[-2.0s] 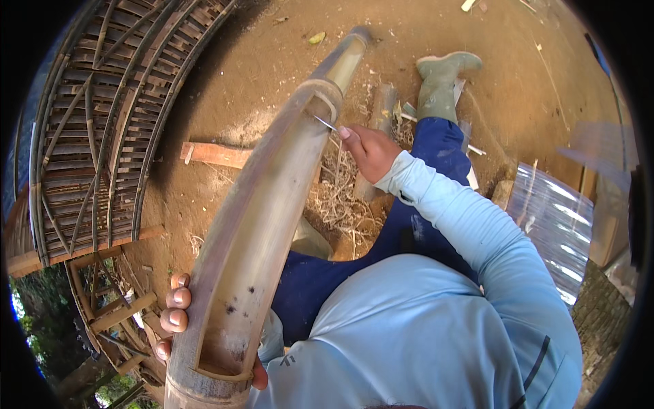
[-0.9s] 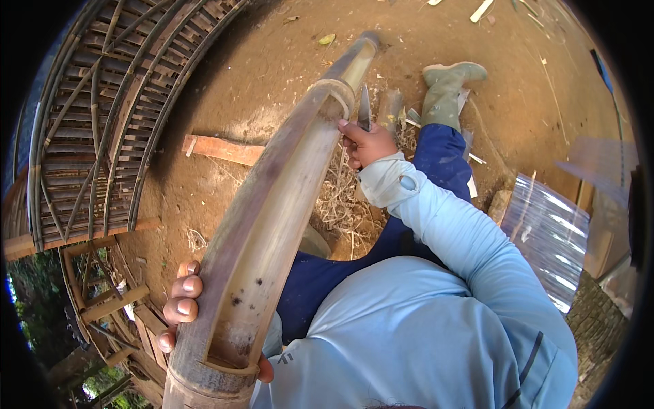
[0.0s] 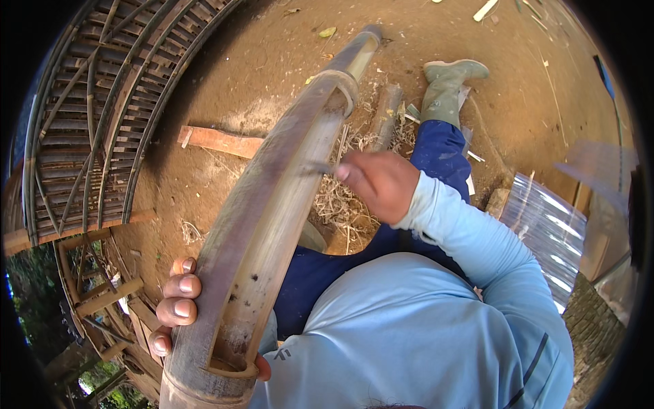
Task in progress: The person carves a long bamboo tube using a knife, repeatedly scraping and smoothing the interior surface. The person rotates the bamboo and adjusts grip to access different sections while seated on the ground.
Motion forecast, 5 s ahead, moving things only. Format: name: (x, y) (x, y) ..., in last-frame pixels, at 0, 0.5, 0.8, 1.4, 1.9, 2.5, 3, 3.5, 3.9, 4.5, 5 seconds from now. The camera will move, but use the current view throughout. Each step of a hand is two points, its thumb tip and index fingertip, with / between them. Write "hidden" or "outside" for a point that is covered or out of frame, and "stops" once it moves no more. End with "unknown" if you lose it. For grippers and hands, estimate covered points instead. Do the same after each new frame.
long carved bamboo tube: (266, 213) (265, 215) (266, 215) (265, 221) (268, 228) (258, 224) (269, 222) (268, 226) (267, 224) (261, 233) (257, 226)
small carving knife: (335, 170) (342, 146) (343, 159) (352, 133) (350, 141) (350, 132) (358, 128) (349, 136) (348, 137) (349, 129) (359, 127)
left hand: (290, 375)/(153, 346) (298, 368)/(165, 354) (291, 377)/(172, 359) (296, 375)/(181, 359) (295, 378)/(183, 362) (232, 362)/(177, 358) (291, 379)/(184, 360) (294, 379)/(186, 358) (287, 380)/(180, 356) (226, 353)/(179, 349) (279, 362)/(172, 344)
right hand: (340, 168)/(350, 174) (346, 146)/(357, 155) (348, 159)/(363, 167) (354, 137)/(368, 152) (350, 145)/(366, 156) (353, 135)/(368, 149) (359, 126)/(377, 144) (349, 138)/(363, 151) (350, 135)/(363, 150) (354, 133)/(367, 147) (367, 129)/(374, 142)

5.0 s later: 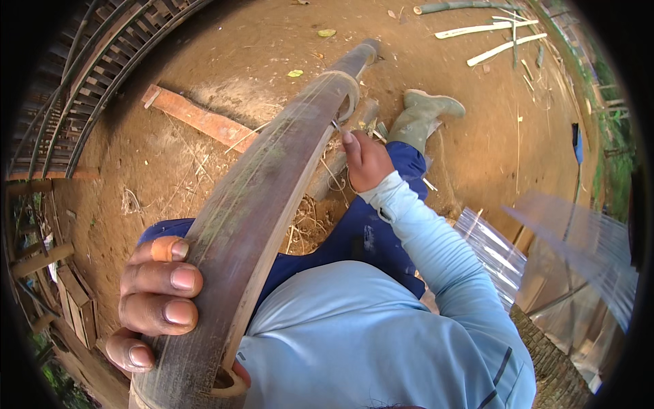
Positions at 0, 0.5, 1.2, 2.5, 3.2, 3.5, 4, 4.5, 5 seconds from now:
long carved bamboo tube: (248, 212) (227, 213) (239, 202) (228, 191) (233, 182) (231, 180) (229, 169) (225, 175) (225, 178)
small carving knife: (339, 130) (337, 134) (322, 163) (306, 156) (323, 125) (315, 134) (303, 132) (289, 162) (298, 157)
left hand: (256, 371)/(138, 358) (237, 360)/(123, 354) (262, 381)/(112, 353) (222, 390)/(91, 338) (210, 388)/(93, 330) (204, 391)/(92, 325) (193, 398)/(92, 325) (189, 390)/(100, 323) (191, 392)/(98, 317)
right hand: (349, 134)/(348, 147) (333, 136)/(330, 121) (321, 168)/(317, 159) (317, 157)/(310, 170) (332, 129)/(323, 146) (329, 132)/(318, 149) (315, 136)/(304, 153) (297, 170)/(305, 181) (310, 159)/(304, 171)

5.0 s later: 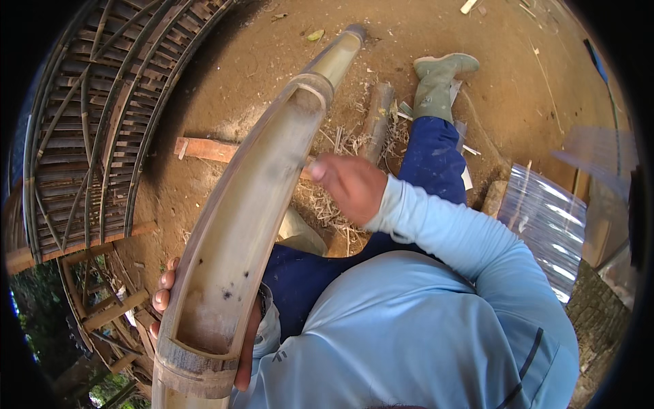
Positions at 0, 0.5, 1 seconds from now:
small carving knife: (309, 168) (309, 145) (316, 133)
right hand: (316, 168)/(321, 178) (317, 148)/(323, 163) (322, 136)/(326, 152)

